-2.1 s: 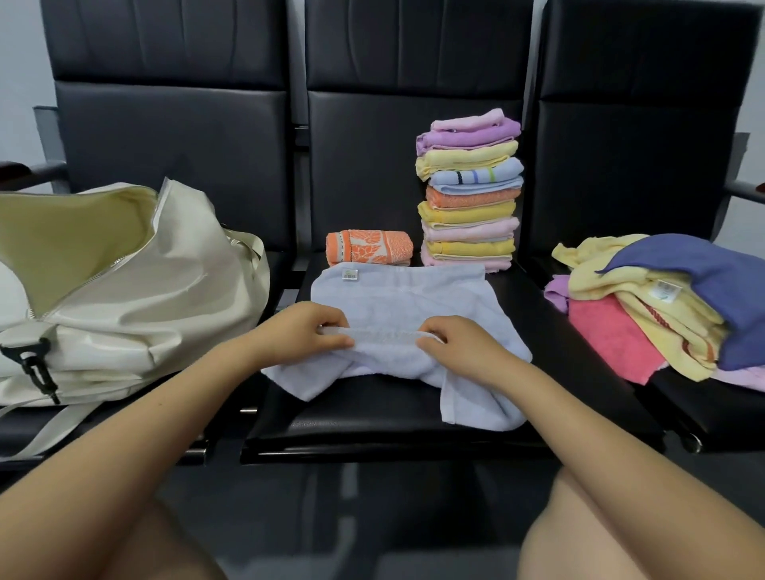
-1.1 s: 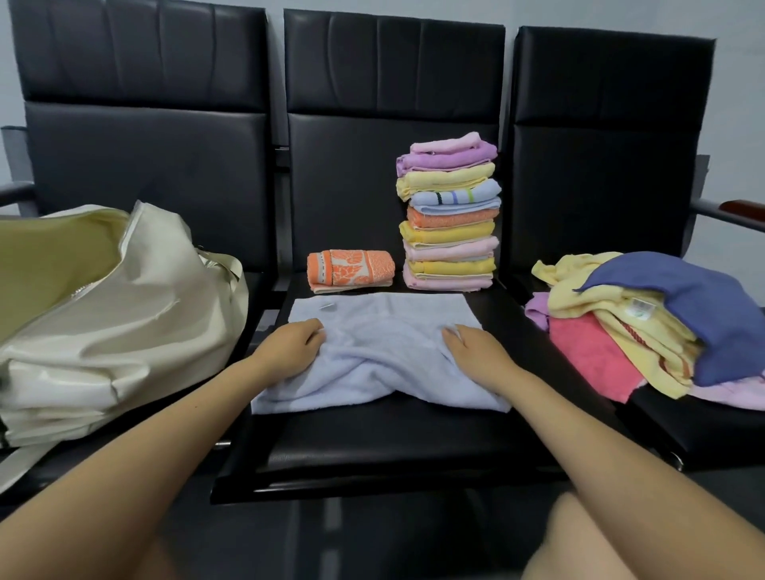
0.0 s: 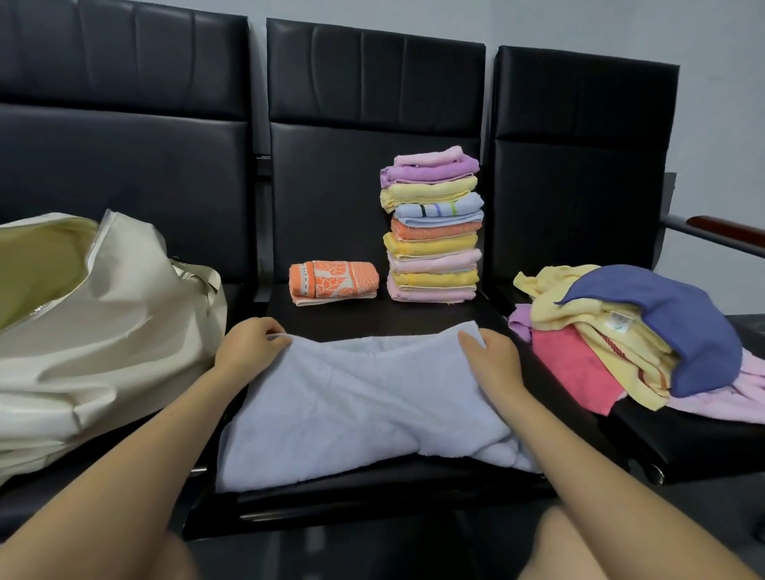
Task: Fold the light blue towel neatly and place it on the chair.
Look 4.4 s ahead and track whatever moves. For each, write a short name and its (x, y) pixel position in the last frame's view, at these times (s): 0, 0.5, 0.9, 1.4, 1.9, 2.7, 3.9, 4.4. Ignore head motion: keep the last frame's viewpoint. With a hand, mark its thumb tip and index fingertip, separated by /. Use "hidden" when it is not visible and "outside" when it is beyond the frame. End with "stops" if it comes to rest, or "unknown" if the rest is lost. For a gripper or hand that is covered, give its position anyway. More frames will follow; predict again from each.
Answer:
light blue towel: (377, 403) (365, 405) (367, 405) (374, 380) (394, 248) (394, 390) (396, 401) (395, 407)
left hand: (287, 332)/(285, 337) (291, 345)/(289, 344) (292, 349)/(279, 356) (262, 295)/(264, 298) (204, 48)/(212, 47) (291, 273)/(293, 276) (300, 398)/(286, 375) (283, 467)/(292, 432)
right hand: (466, 335)/(471, 353) (450, 331)/(456, 325) (451, 336)/(455, 333) (499, 298)/(497, 310) (596, 81)/(583, 117) (475, 274)/(474, 275) (520, 402)/(538, 407) (542, 423)/(524, 400)

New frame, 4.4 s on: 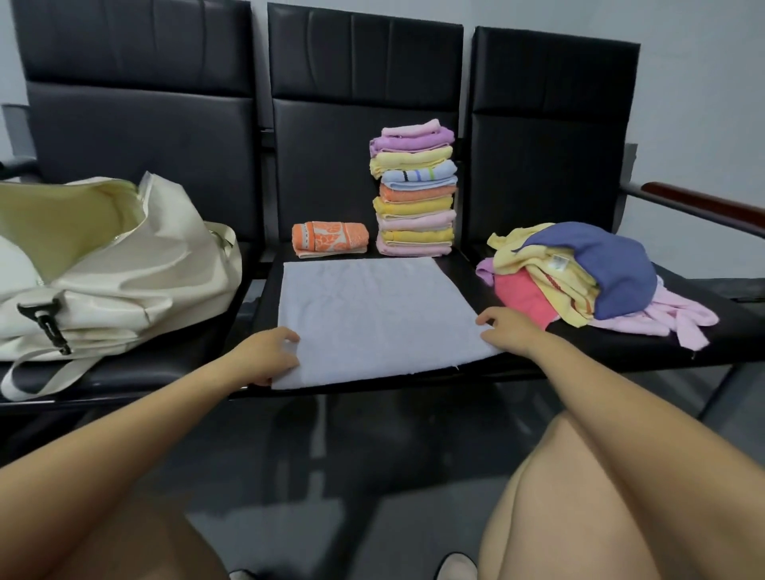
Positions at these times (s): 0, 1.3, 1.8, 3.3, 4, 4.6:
light blue towel: (377, 321) (366, 301) (367, 296) (379, 322) (371, 311) (380, 305)
left hand: (294, 355)/(299, 337) (352, 329)/(354, 331) (360, 312)/(338, 322) (296, 289)/(295, 298) (295, 267)/(298, 271) (337, 271)/(336, 260)
right hand: (488, 334)/(478, 321) (369, 337)/(370, 332) (392, 324)/(395, 330) (465, 286)/(459, 293) (442, 270)/(443, 275) (437, 283)/(461, 295)

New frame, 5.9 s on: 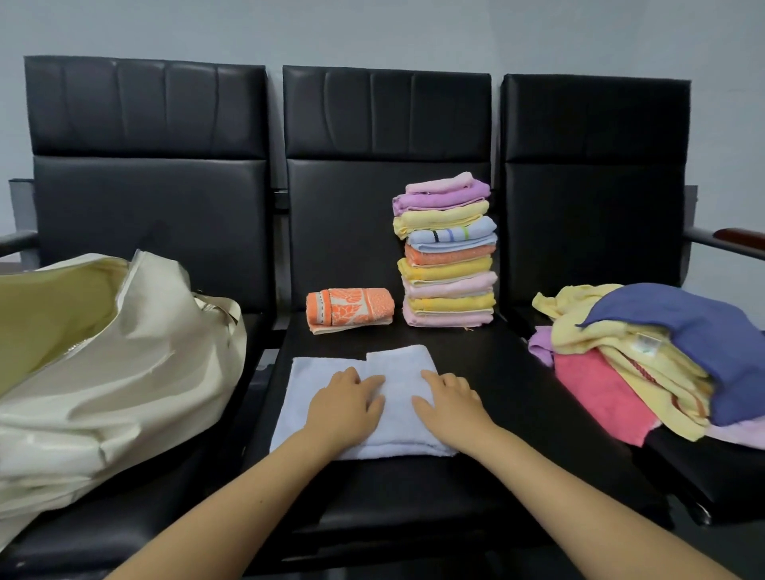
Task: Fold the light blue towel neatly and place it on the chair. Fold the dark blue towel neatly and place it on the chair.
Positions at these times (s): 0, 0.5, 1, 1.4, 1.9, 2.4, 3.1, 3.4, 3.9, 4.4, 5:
light blue towel: (382, 401) (375, 407) (370, 405) (327, 408) (319, 400) (320, 393) (365, 362) (346, 338) (360, 300) (344, 291) (344, 291)
left hand: (381, 386)/(379, 365) (365, 387)/(370, 369) (351, 385)/(356, 374) (330, 368)/(335, 379) (281, 398)/(282, 392) (301, 361)/(317, 376) (329, 323)/(359, 342) (343, 317)/(368, 331) (323, 298)/(301, 273) (322, 311)/(300, 296) (536, 362)/(543, 357)
right hand: (416, 393)/(423, 366) (413, 393)/(415, 395) (408, 369)/(412, 372) (347, 369)/(332, 371) (318, 398)/(352, 396) (327, 384)/(327, 370) (377, 360)/(368, 350) (396, 340)/(377, 354) (386, 305)/(392, 293) (389, 324)/(399, 293) (679, 317)/(675, 321)

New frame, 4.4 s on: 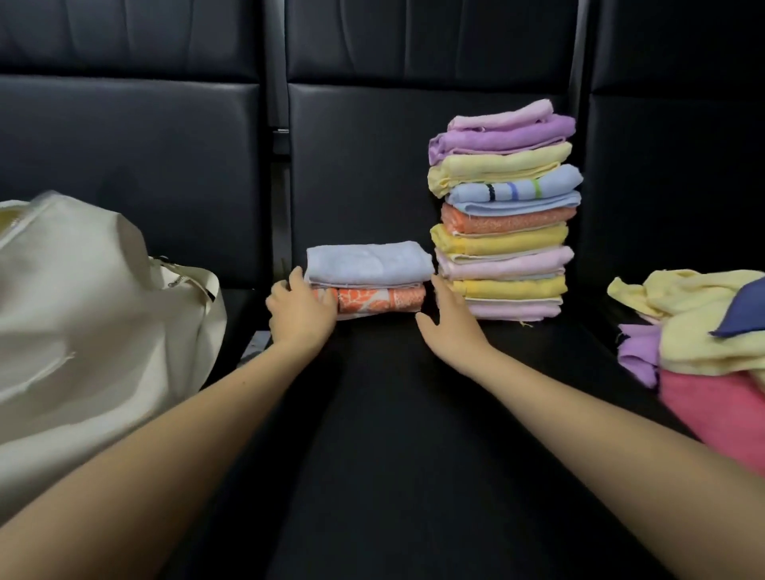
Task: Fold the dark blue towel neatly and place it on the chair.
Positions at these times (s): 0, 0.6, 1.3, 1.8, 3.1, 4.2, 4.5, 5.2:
dark blue towel: (745, 311) outside outside (431, 371) (411, 497) (417, 395) (419, 385) (427, 350)
left hand: (324, 291)/(297, 269) (661, 393)/(668, 384) outside (438, 161)/(492, 224) (374, 415)/(379, 401) outside/(385, 575) (367, 568)/(365, 556) (235, 440)/(267, 407)
right hand: (416, 312)/(431, 270) outside outside (561, 270)/(513, 259) (493, 397)/(511, 416) outside outside/(417, 567) (613, 392)/(596, 379)

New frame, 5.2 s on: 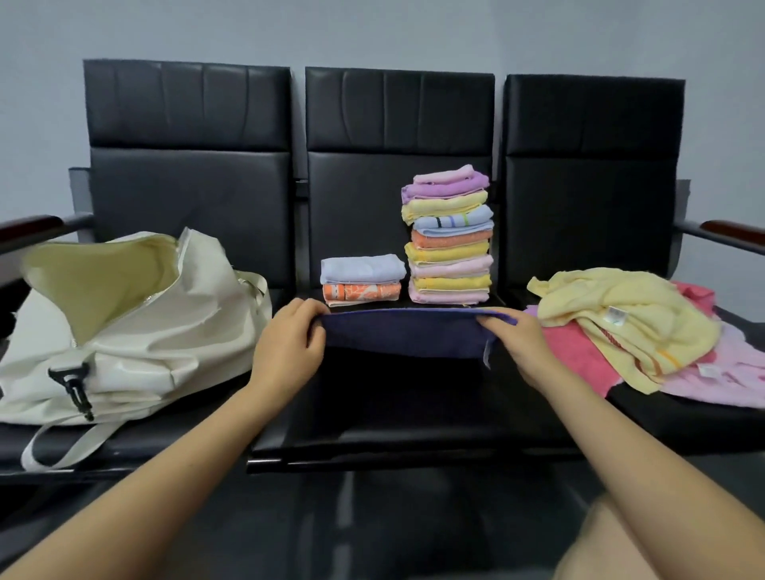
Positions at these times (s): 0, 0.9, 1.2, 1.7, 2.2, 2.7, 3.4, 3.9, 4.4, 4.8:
dark blue towel: (406, 331) (400, 360) (397, 368) (415, 364) (398, 358) (361, 367) (387, 351) (387, 352) (391, 353) (380, 359)
left hand: (317, 325)/(325, 319) (324, 315)/(333, 315) (319, 327)/(329, 331) (380, 335)/(375, 328) (400, 365)/(398, 353) (343, 336)/(351, 336) (397, 378)/(401, 365) (418, 372)/(419, 378) (412, 357)/(408, 363) (358, 334)/(361, 322)
right hand: (479, 318)/(473, 314) (462, 329)/(468, 342) (458, 333)/(464, 332) (461, 342)/(495, 335) (443, 337)/(452, 340) (378, 333)/(368, 343) (438, 326)/(439, 342) (428, 332)/(428, 335) (434, 336)/(434, 341) (376, 378)/(394, 348)

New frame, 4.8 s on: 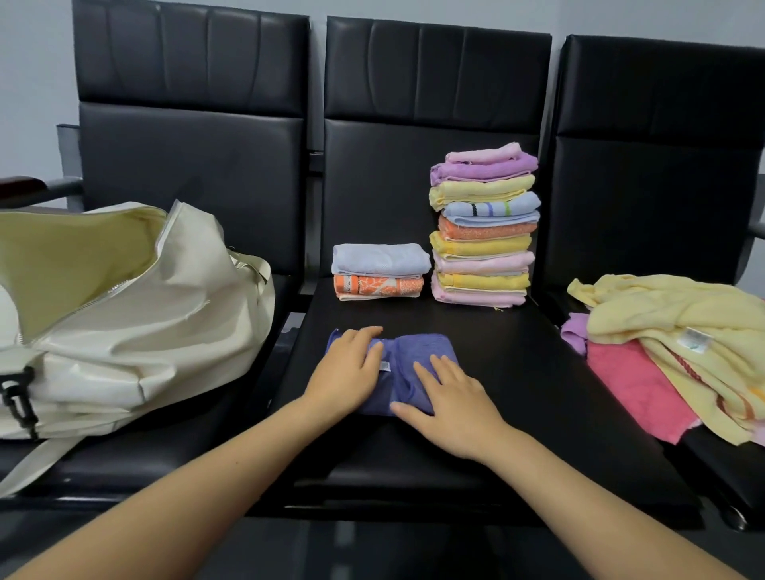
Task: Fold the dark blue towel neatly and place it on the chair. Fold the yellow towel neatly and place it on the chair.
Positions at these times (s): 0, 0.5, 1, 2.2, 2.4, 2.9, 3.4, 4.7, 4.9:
dark blue towel: (399, 373) (399, 366) (377, 363) (371, 351) (372, 352) (388, 323) (383, 253) (396, 248) (396, 248)
left hand: (374, 341)/(378, 325) (406, 355)/(407, 371) (363, 317)/(389, 339) (345, 344)/(339, 344) (346, 345)/(344, 355) (373, 308)/(394, 330) (353, 246)/(340, 221) (576, 346)/(583, 349) (600, 336)/(598, 337)
right hand: (393, 398)/(416, 358) (435, 368)/(432, 372) (398, 348)/(378, 340) (375, 361)/(370, 367) (372, 353)/(370, 370) (400, 327)/(391, 322) (416, 257)/(430, 247) (721, 296)/(753, 286) (700, 305)/(715, 303)

